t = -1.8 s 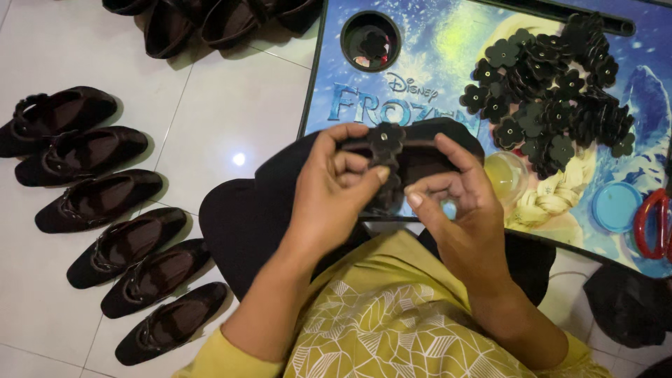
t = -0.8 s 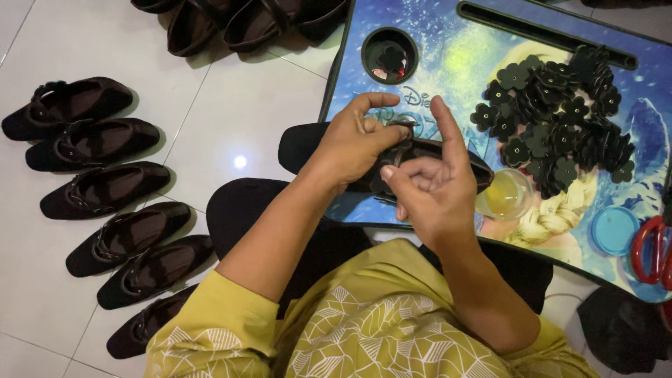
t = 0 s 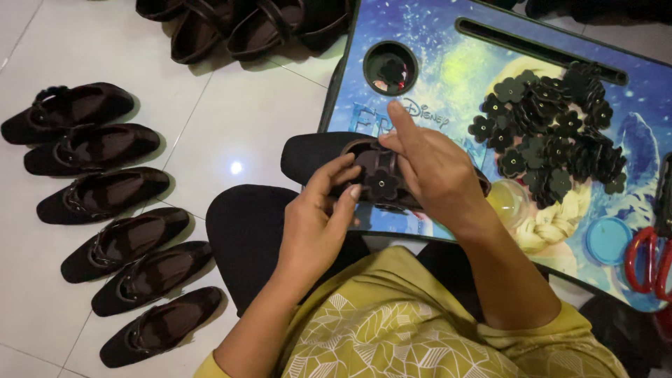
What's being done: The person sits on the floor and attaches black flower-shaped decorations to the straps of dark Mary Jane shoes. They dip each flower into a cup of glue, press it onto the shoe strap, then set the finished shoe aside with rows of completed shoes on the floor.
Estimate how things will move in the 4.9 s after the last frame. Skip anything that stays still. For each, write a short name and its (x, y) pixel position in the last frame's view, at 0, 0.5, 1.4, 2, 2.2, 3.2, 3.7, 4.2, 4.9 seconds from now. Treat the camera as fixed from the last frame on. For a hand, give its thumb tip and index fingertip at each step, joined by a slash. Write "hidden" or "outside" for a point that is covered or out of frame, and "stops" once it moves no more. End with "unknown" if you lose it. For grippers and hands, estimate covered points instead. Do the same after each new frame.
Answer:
dark Mary Jane shoe with flowers: (382, 172) (377, 172) (376, 168) (375, 167) (376, 166) (384, 166) (385, 166) (381, 170) (369, 168)
left hand: (357, 189)/(349, 156) (370, 163)/(375, 166) (365, 142)/(379, 167) (378, 173)/(382, 162) (377, 176)/(381, 160) (388, 199)/(375, 151) (382, 187)/(378, 168) (387, 181)/(388, 178) (380, 166)/(374, 180)
right hand: (399, 152)/(394, 102) (390, 196)/(452, 135) (397, 186)/(454, 120) (395, 180)/(453, 114) (394, 180)/(452, 117) (393, 188)/(440, 114) (387, 182)/(431, 113) (400, 158)/(388, 105) (459, 182)/(559, 87)

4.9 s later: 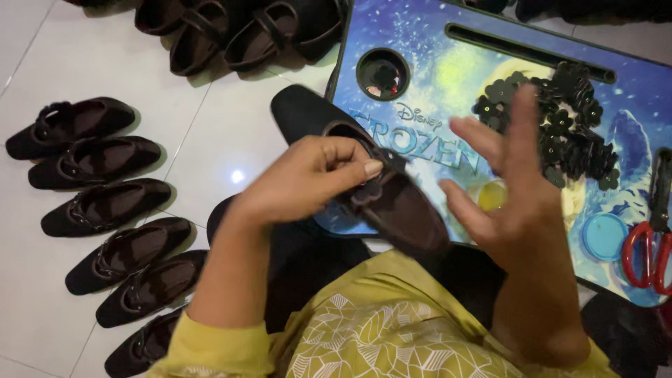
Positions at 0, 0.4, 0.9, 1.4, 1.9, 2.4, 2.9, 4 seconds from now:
dark Mary Jane shoe with flowers: (362, 171) (358, 168) (355, 163) (354, 159) (357, 152) (349, 165) (338, 168) (147, 125)
left hand: (372, 169)/(367, 183) (378, 141)/(373, 135) (345, 168)/(349, 142) (334, 168)/(307, 137) (326, 168)/(327, 174) (321, 174)/(321, 179) (325, 199)/(294, 165) (171, 132)/(158, 143)
right hand: (449, 182)/(537, 87) (417, 213)/(494, 135) (369, 178)/(429, 132) (370, 199)/(467, 149) (371, 175)/(411, 126) (371, 188)/(416, 145) (382, 204)/(439, 162) (360, 201)/(409, 164)

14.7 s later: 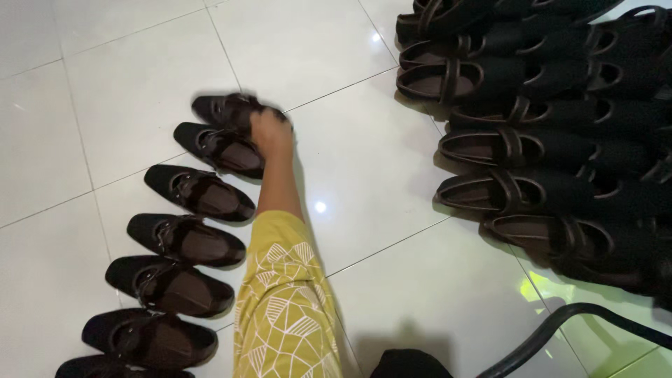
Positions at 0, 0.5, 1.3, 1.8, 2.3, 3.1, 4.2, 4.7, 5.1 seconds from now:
dark Mary Jane shoe with flowers: (239, 113) (238, 120) (255, 136) (255, 136) (255, 136) (255, 136) (255, 136) (255, 136) hidden
plain dark Mary Jane shoe: (520, 150) (520, 150) (521, 170) (458, 265) outside (516, 364) (585, 306) outside outside
plain dark Mary Jane shoe: (517, 193) (517, 193) (539, 220) (482, 320) outside outside outside outside outside
left hand: (290, 108)/(277, 96) (308, 127)/(288, 113) (521, 195)/(532, 182) (481, 310)/(484, 282) outside outside outside outside outside

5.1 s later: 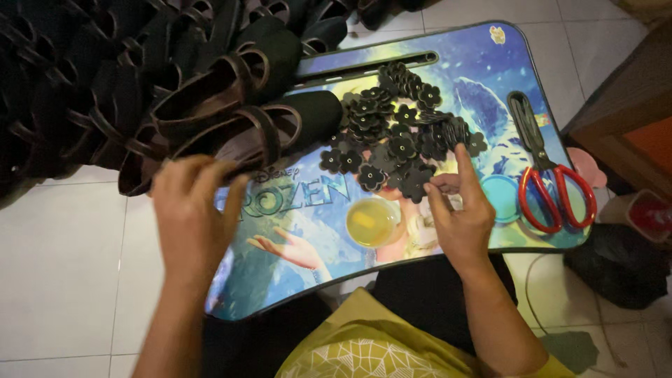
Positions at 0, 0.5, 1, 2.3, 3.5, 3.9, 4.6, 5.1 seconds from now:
black flower decoration: (414, 182) (414, 181) (412, 191) (334, 252) (346, 280) (347, 283) (328, 277) (327, 277)
left hand: (242, 183)/(232, 169) (379, 256)/(336, 196) (360, 259)/(333, 223) (321, 262)/(317, 234) (316, 290)/(301, 243) (319, 293)/(305, 244) (301, 285)/(295, 246) (301, 282)/(298, 249)
right hand: (428, 186)/(463, 144) (419, 191)/(447, 146) (416, 216)/(475, 167) (366, 285)/(378, 269) (359, 309)/(336, 298) (362, 305)/(337, 295) (396, 255)/(383, 242) (355, 264)/(376, 249)

